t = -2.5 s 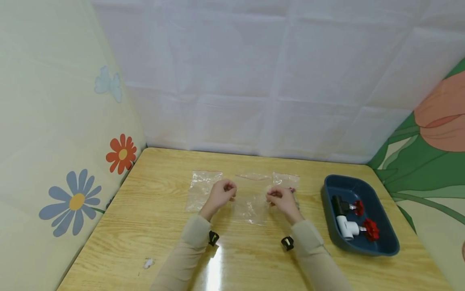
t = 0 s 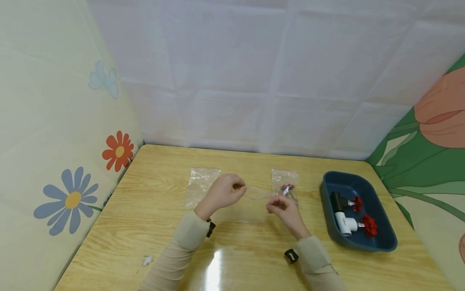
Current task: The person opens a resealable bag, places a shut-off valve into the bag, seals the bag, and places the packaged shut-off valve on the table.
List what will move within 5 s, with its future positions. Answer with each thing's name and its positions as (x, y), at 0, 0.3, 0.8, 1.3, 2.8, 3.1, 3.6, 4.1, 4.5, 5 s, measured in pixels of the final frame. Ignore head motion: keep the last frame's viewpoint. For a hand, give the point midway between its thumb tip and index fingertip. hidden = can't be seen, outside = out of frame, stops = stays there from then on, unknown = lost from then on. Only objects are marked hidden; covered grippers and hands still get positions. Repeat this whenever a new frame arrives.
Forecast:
right hand: (270, 207) (271, 206) (275, 196) (258, 200) (258, 207) (257, 209) (255, 215) (256, 210) (254, 210) (253, 212)

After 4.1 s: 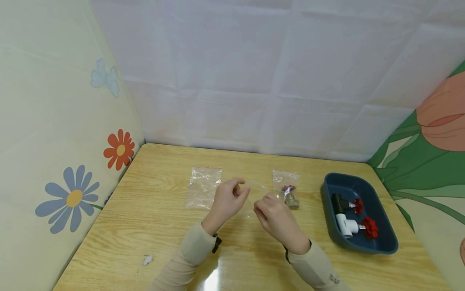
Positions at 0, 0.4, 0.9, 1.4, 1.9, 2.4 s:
right hand: (258, 211) (256, 211) (254, 212) (266, 202) (299, 190) (318, 194)

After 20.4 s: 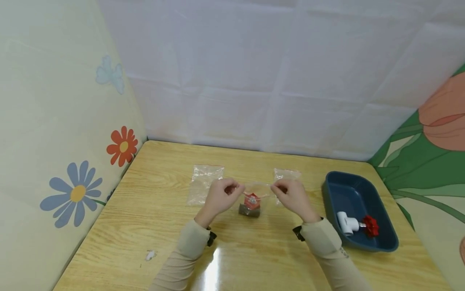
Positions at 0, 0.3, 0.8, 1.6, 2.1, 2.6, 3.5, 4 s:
left hand: (245, 190) (248, 196) (248, 200) (247, 200) (247, 199) (244, 201) (254, 200) (254, 202)
right hand: (274, 190) (274, 191) (274, 190) (265, 200) (263, 202) (268, 205) (265, 204) (259, 203)

